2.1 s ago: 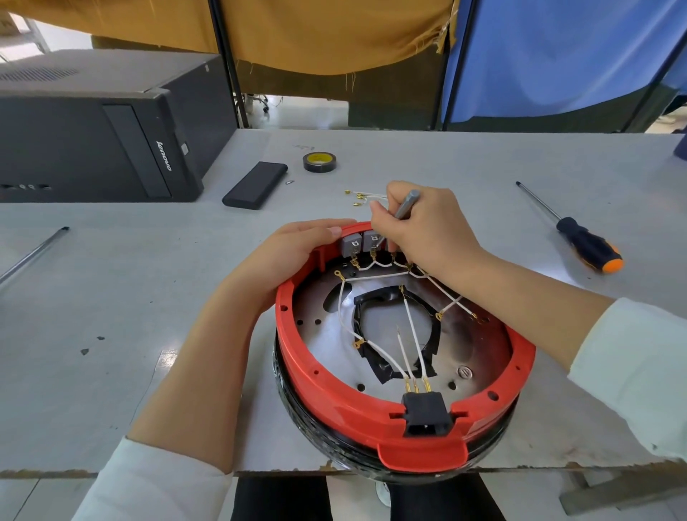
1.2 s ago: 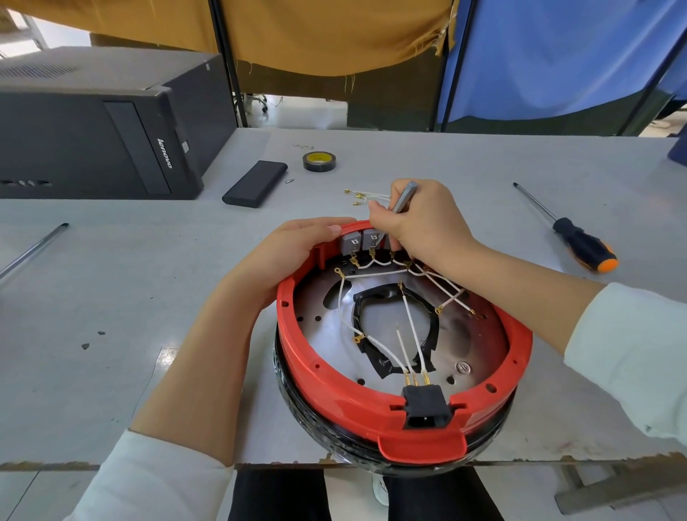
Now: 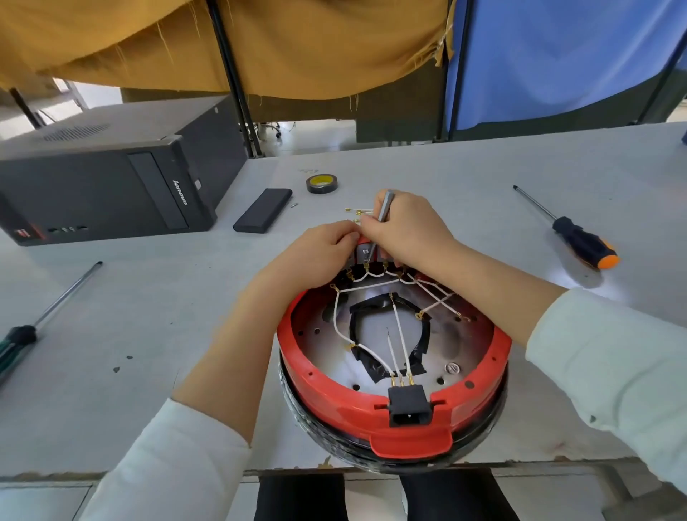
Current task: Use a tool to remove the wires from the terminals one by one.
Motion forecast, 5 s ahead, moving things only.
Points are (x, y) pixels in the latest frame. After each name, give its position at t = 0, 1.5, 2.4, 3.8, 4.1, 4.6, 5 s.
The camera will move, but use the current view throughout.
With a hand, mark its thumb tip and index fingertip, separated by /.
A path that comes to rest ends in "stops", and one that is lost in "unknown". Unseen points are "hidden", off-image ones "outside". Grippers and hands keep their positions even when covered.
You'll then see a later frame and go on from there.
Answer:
round red cooker base: (393, 349) (394, 347) (398, 347) (402, 349) (407, 358) stops
slim silver metal tool: (381, 218) (386, 220) (389, 218) (399, 213) (402, 229) (408, 226) (410, 232)
left hand: (354, 231)/(369, 238) (352, 233)/(368, 231) (351, 233)/(369, 233) (349, 236)/(364, 237) (345, 240)/(357, 243) (366, 232)/(356, 263) (366, 232)/(358, 261)
right hand: (363, 214)/(375, 222) (372, 214)/(386, 224) (372, 218)/(386, 229) (374, 194)/(383, 227) (376, 212)/(397, 238) (382, 217)/(402, 231) (383, 227)/(405, 238)

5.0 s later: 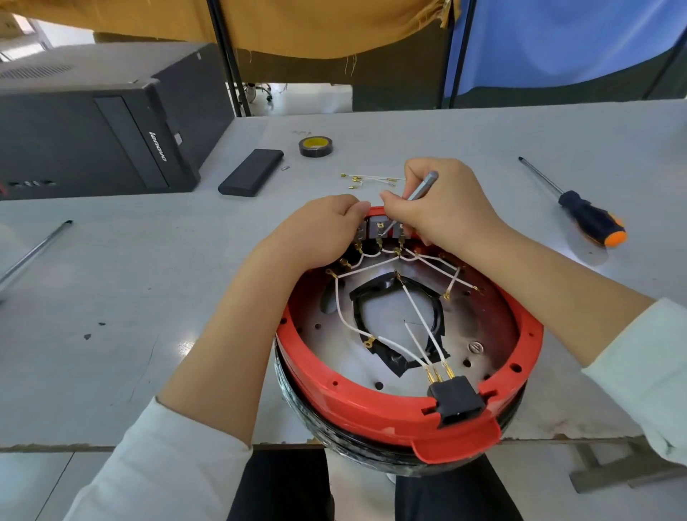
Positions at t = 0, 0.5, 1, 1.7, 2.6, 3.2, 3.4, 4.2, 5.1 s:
slim silver metal tool: (413, 198) (408, 188) (405, 190) (390, 209) (392, 202) (373, 201) (371, 199) (397, 180) (412, 176)
left hand: (364, 197)/(355, 228) (363, 197)/(353, 227) (364, 196)/(353, 227) (360, 194)/(358, 222) (368, 195)/(358, 225) (346, 211)/(350, 222) (350, 206)/(353, 220) (367, 197)/(359, 226) (366, 197)/(360, 230)
right hand: (384, 192)/(408, 204) (384, 192)/(405, 196) (386, 188)/(407, 196) (361, 192)/(393, 213) (365, 182)/(396, 207) (347, 187)/(376, 207) (347, 183)/(374, 207) (371, 161)/(394, 197) (389, 166)/(403, 189)

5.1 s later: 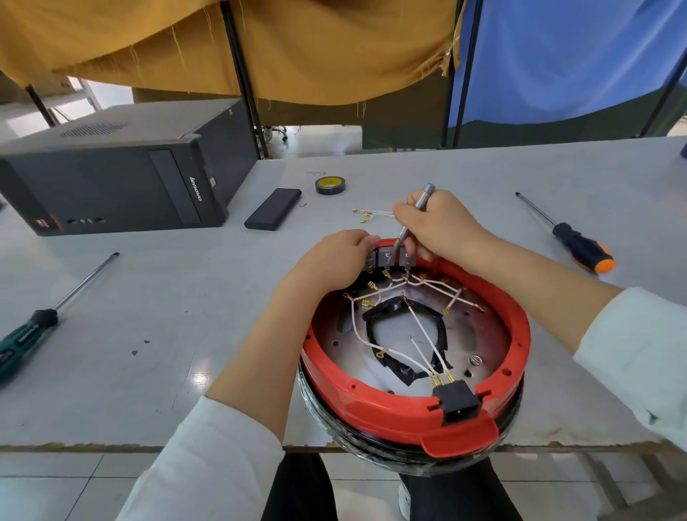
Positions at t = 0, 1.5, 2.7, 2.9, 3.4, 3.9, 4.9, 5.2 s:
slim silver metal tool: (414, 213) (419, 228) (405, 240) (407, 234) (408, 233) (412, 229) (444, 255) (437, 274)
white wire harness with four brass connectors: (405, 279) (405, 279) (405, 279) (405, 279) (405, 279) (405, 279) (405, 279) (396, 295)
right hand: (394, 205)/(407, 224) (397, 218)/(422, 236) (384, 232)/(412, 246) (387, 225)/(414, 241) (388, 224)/(413, 242) (388, 216)/(418, 239) (403, 266)/(410, 264) (413, 288)/(416, 282)

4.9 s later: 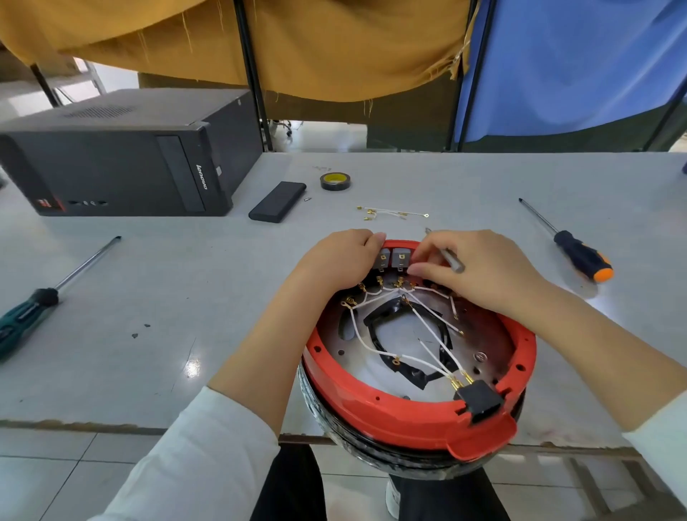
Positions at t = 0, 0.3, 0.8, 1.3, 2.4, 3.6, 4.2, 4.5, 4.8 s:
slim silver metal tool: (448, 255) (440, 273) (442, 287) (437, 285) (431, 294) (445, 267) (478, 195) (467, 180) (434, 191)
white wire harness with four brass connectors: (398, 289) (401, 290) (403, 292) (401, 289) (401, 293) (399, 269) (426, 161) (425, 168) (396, 185)
right hand: (407, 263)/(414, 262) (415, 286)/(419, 280) (418, 310)/(419, 304) (433, 296)/(425, 297) (439, 305)/(418, 292) (423, 288)/(437, 277) (430, 208)/(457, 202) (431, 192)/(449, 183) (409, 208)/(419, 200)

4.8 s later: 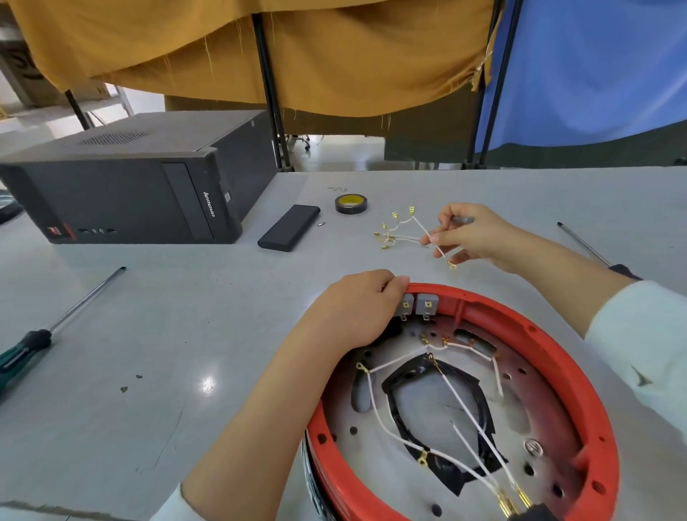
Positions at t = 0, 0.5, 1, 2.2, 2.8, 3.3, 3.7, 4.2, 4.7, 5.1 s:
round red cooker base: (456, 419) (459, 413) (441, 421) (396, 394) (422, 393) (425, 396) (430, 400) stops
slim silver metal tool: (462, 220) (456, 216) (488, 282) (463, 272) (487, 249) (445, 244) (444, 241) (445, 244) (439, 243) (433, 237)
white wire harness with four brass connectors: (421, 228) (406, 251) stops
left hand: (405, 270)/(387, 305) (405, 270)/(384, 303) (407, 277)/(404, 284) (340, 284)/(334, 284) (382, 278)/(387, 249) (383, 279)/(406, 266) (394, 277)/(407, 261) (387, 272)/(409, 260) stops
right hand: (433, 239)/(444, 231) (441, 222)/(443, 222) (447, 296)/(464, 285) (418, 295)/(444, 281) (442, 213)/(425, 242) (407, 214)/(439, 254) (401, 231)/(430, 254) (405, 236)/(435, 256) (407, 243)/(432, 255) (405, 235)/(428, 251)

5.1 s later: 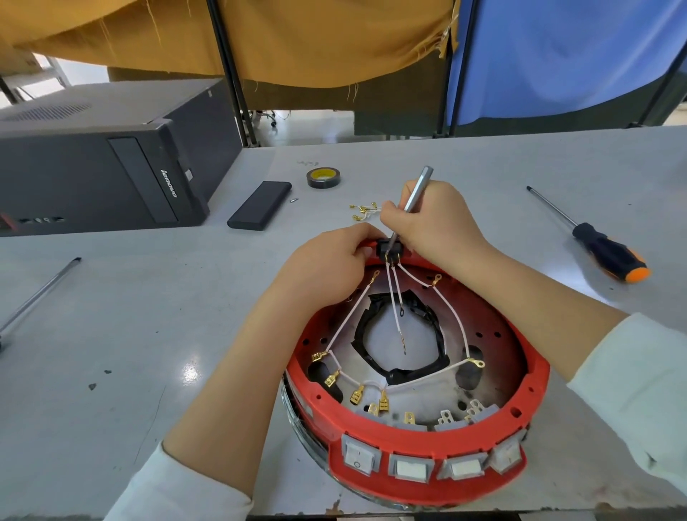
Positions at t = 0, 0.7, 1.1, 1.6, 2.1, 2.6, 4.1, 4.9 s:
slim silver metal tool: (410, 204) (406, 203) (403, 200) (421, 209) (424, 210) (423, 211) (401, 204) (401, 202)
right hand: (382, 203)/(406, 219) (379, 205)/(407, 219) (383, 206)/(408, 213) (378, 212)/(412, 224) (395, 216)/(421, 224) (394, 217)/(416, 224) (376, 213)/(398, 221) (382, 205)/(403, 214)

